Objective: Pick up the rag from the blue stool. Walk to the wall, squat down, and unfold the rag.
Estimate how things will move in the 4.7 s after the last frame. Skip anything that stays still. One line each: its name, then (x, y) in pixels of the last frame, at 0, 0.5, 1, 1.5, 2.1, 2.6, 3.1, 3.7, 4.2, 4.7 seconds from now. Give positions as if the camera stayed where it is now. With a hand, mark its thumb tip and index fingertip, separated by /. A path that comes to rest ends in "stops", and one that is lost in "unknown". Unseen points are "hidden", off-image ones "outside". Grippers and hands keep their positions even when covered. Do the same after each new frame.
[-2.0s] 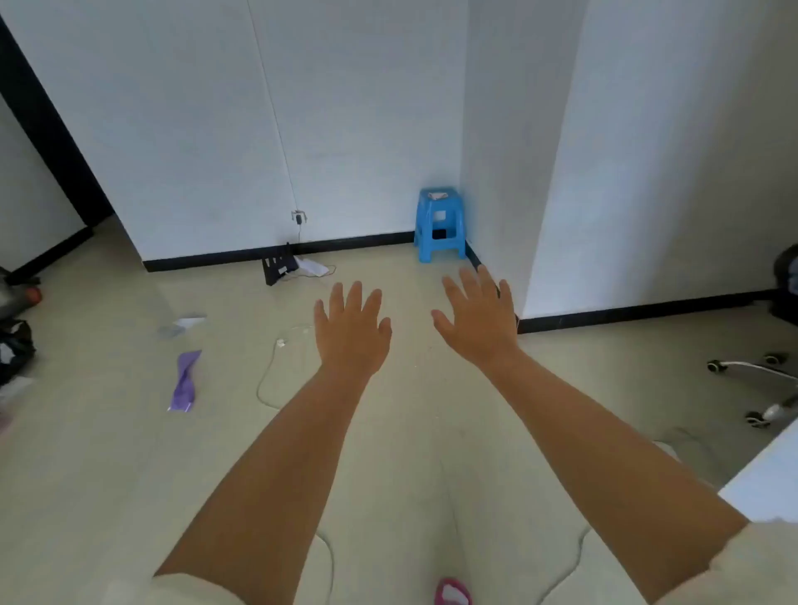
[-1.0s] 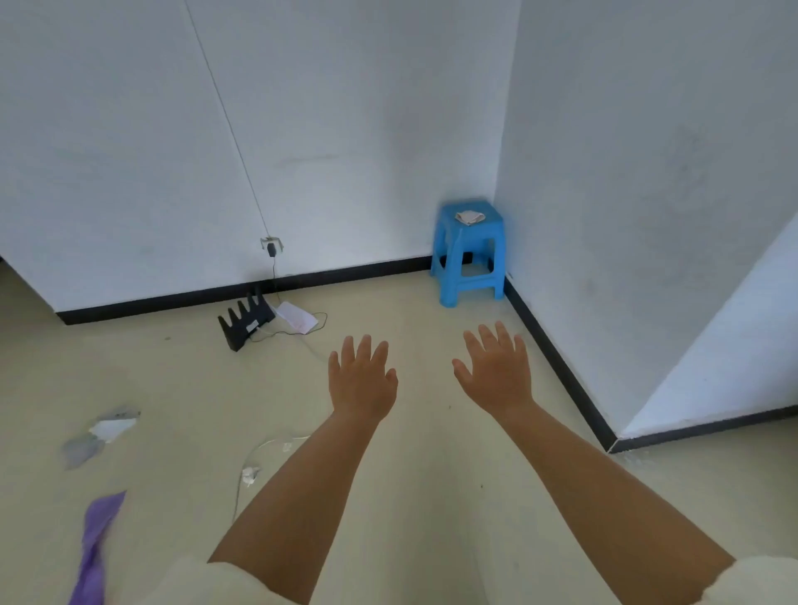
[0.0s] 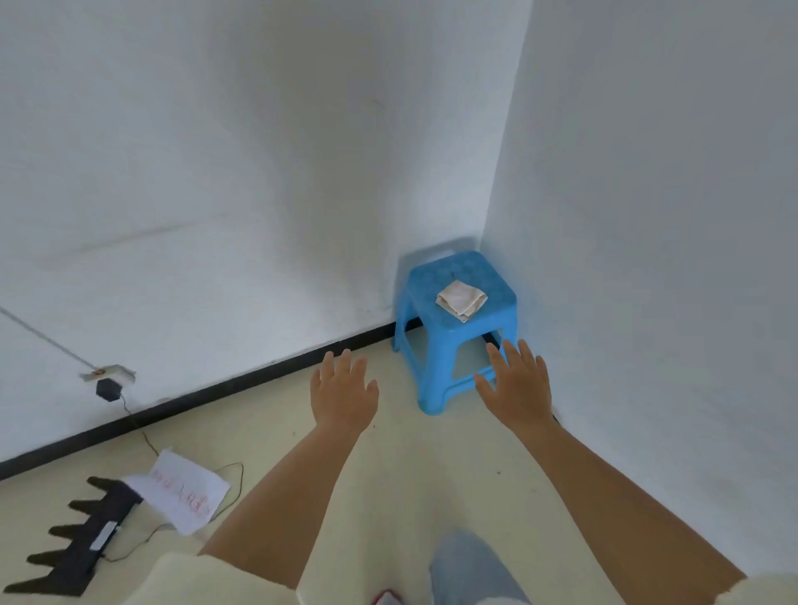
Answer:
white rag: (461, 299) (461, 299) (460, 303) (450, 307) (501, 275) (598, 531) outside hidden hidden hidden
left hand: (371, 375)/(360, 348) (419, 285)/(412, 276) (449, 304)/(448, 299) (438, 304)/(436, 298) (471, 265)/(474, 258) (588, 449)/(625, 459) outside unknown
right hand: (478, 373)/(490, 342) (472, 289)/(479, 283) (474, 312)/(473, 304) (457, 308)/(461, 300) (497, 279)/(512, 270) (572, 521)/(629, 556) outside unknown

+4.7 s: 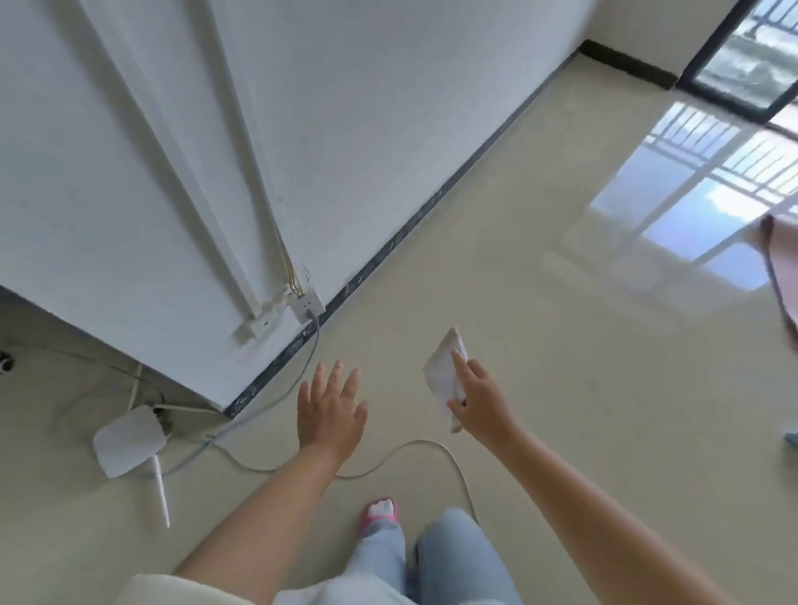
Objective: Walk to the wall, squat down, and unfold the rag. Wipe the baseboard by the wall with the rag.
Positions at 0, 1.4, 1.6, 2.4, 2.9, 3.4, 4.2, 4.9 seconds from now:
white rag: (444, 373) (270, 394) (267, 395) (272, 408) (269, 412) (271, 412) (238, 416) (237, 414)
left hand: (363, 395)/(353, 361) (260, 417)/(243, 418) (259, 414)/(242, 414) (262, 419)/(253, 407) (268, 421)/(262, 422) (266, 416)/(256, 409) (245, 415)/(225, 416) (240, 416)/(218, 417)
right hand: (454, 398)/(456, 346) (278, 387)/(272, 385) (274, 385)/(258, 381) (278, 406)/(259, 391) (272, 408)/(258, 406) (271, 408)/(261, 407) (313, 396)/(304, 388) (315, 385)/(308, 377)

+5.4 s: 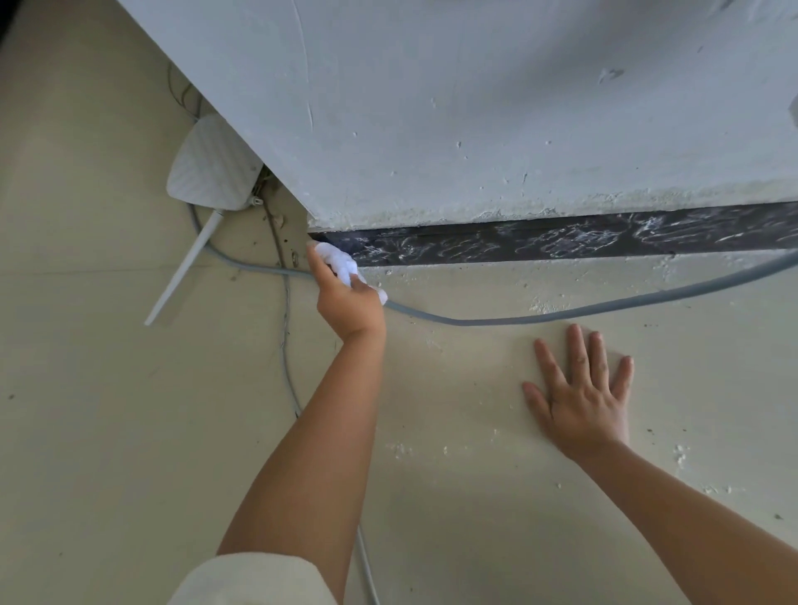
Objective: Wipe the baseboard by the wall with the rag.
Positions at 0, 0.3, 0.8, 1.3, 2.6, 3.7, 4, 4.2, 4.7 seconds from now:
white rag: (342, 264) (413, 259) (346, 265) (394, 275) (447, 263) (551, 252) (421, 272) (385, 265) (393, 270)
left hand: (345, 279)/(306, 246) (410, 289)/(381, 233) (347, 289)/(337, 265) (393, 297)/(368, 270) (434, 301)/(431, 245) (521, 272)/(505, 216) (403, 291)/(388, 243) (371, 281)/(349, 241) (400, 285)/(391, 271)
right hand: (525, 382)/(535, 336) (528, 385)/(537, 335) (525, 381)/(538, 335) (525, 379)/(539, 335) (536, 387)/(543, 343) (549, 401)/(548, 357) (545, 397)/(549, 353) stops

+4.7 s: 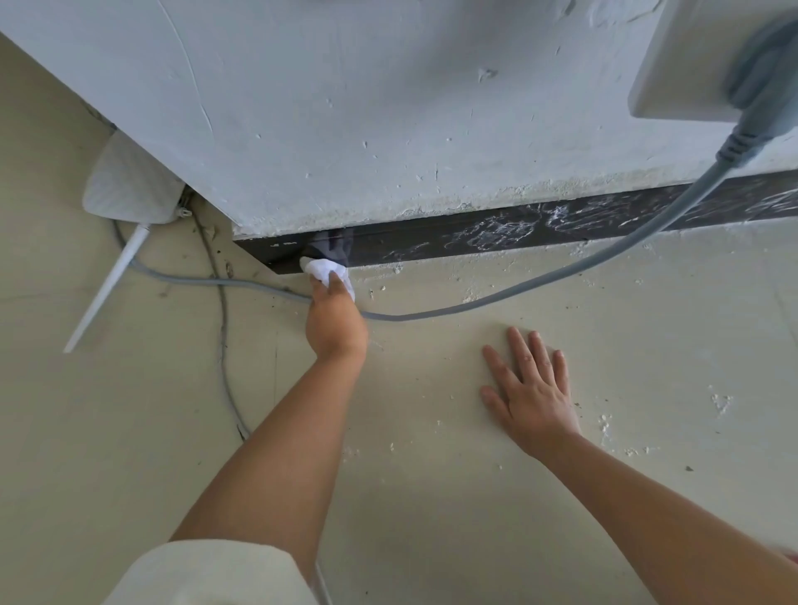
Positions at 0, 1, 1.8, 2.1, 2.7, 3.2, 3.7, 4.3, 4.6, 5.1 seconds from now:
white rag: (328, 273) (405, 270) (438, 264) (422, 291) (433, 409) (537, 402) (593, 409) (561, 242) (462, 253) (491, 252)
gray power cable: (411, 317) (411, 317) (411, 317) (411, 317) (411, 317) (411, 317) (411, 317) (482, 323) (447, 355) (448, 351)
left hand: (335, 287)/(327, 274) (416, 285)/(393, 258) (436, 283)/(422, 248) (415, 305)/(410, 264) (428, 419)/(414, 394) (497, 388)/(494, 373) (536, 368)/(541, 360) (515, 321)/(514, 305) (488, 355)/(474, 362) (486, 344)/(483, 352)
right hand: (481, 381)/(484, 339) (484, 383)/(484, 341) (484, 384)/(484, 342) (513, 362)/(518, 329) (459, 405)/(440, 384) (543, 410)/(534, 389) (597, 404)/(553, 373) (566, 290)/(559, 248) (509, 288)/(479, 264) (508, 283)/(495, 244)

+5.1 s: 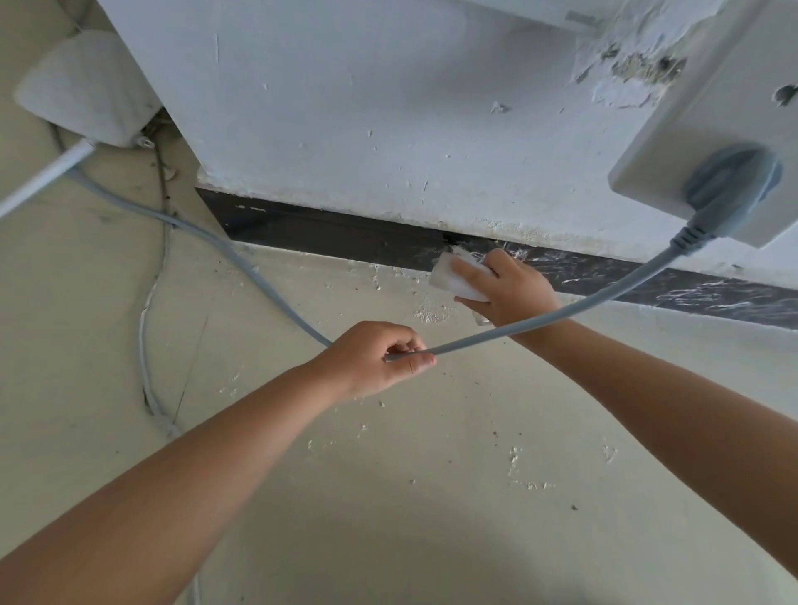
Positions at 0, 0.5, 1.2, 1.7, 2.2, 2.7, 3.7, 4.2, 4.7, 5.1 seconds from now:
white rag: (454, 274) (449, 289) (446, 309) (479, 344) (446, 353) (447, 279) (489, 284) (424, 263) (447, 285) (555, 300)
gray power cable: (393, 357) (413, 359) (426, 376) (424, 377) (407, 364) (411, 355) (412, 349) (411, 357) (404, 357) (407, 348)
left hand: (432, 357)/(427, 365) (432, 339)/(414, 364) (430, 363)/(406, 390) (436, 373)/(415, 391) (432, 375)/(408, 355) (433, 364)/(422, 353) (436, 366)/(410, 365) (442, 363)/(417, 360) (421, 363)/(406, 361) (426, 355)/(407, 355)
right hand: (463, 306)/(459, 268) (446, 283)/(441, 262) (438, 319)/(423, 293) (485, 361)/(452, 334) (451, 378)/(431, 350) (486, 293)/(456, 276) (532, 264)/(513, 267) (456, 263)/(460, 267) (458, 282)/(453, 270) (590, 273)/(580, 278)

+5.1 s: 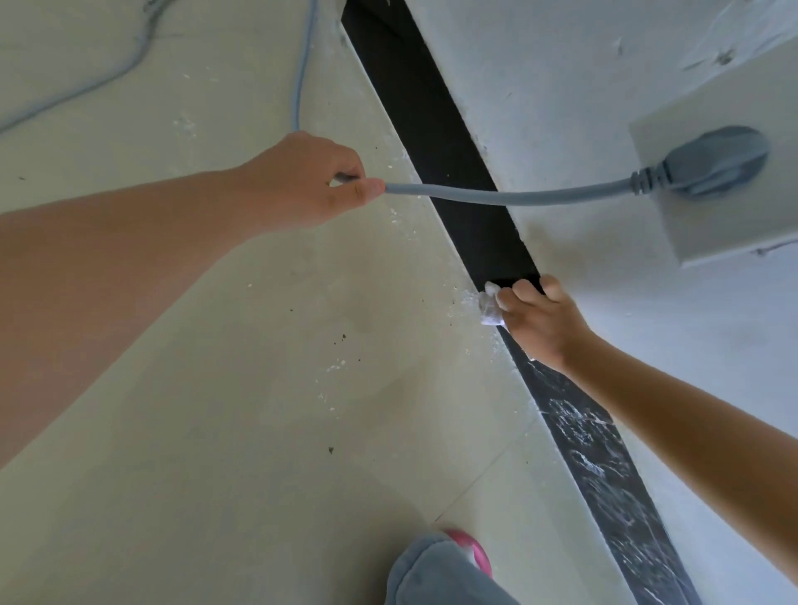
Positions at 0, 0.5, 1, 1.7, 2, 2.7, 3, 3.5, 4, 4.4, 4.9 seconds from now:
white rag: (491, 306) (511, 326) (489, 384) (487, 402) (450, 270) (566, 394) (551, 382) (531, 358) (525, 362) (542, 403) (513, 388)
gray power cable: (368, 185) (372, 195) (395, 198) stops
left hand: (379, 175)/(363, 181) (394, 193)/(373, 183) (453, 352)/(465, 315) (467, 372)/(467, 375) (449, 278)/(427, 255) (539, 413)/(567, 375) (524, 401)/(557, 374) (529, 364)/(543, 319) (517, 385)/(538, 327) (535, 420)/(554, 358) (507, 405)/(513, 345)
right hand: (534, 309)/(524, 309) (555, 319)/(538, 328) (484, 395)/(513, 364) (520, 415)/(527, 390) (512, 454)/(523, 435) (505, 496)/(486, 485) (518, 510)/(502, 493) (505, 504)/(487, 490) (502, 502)/(485, 492) (517, 511)/(488, 494) (547, 584)/(535, 566)

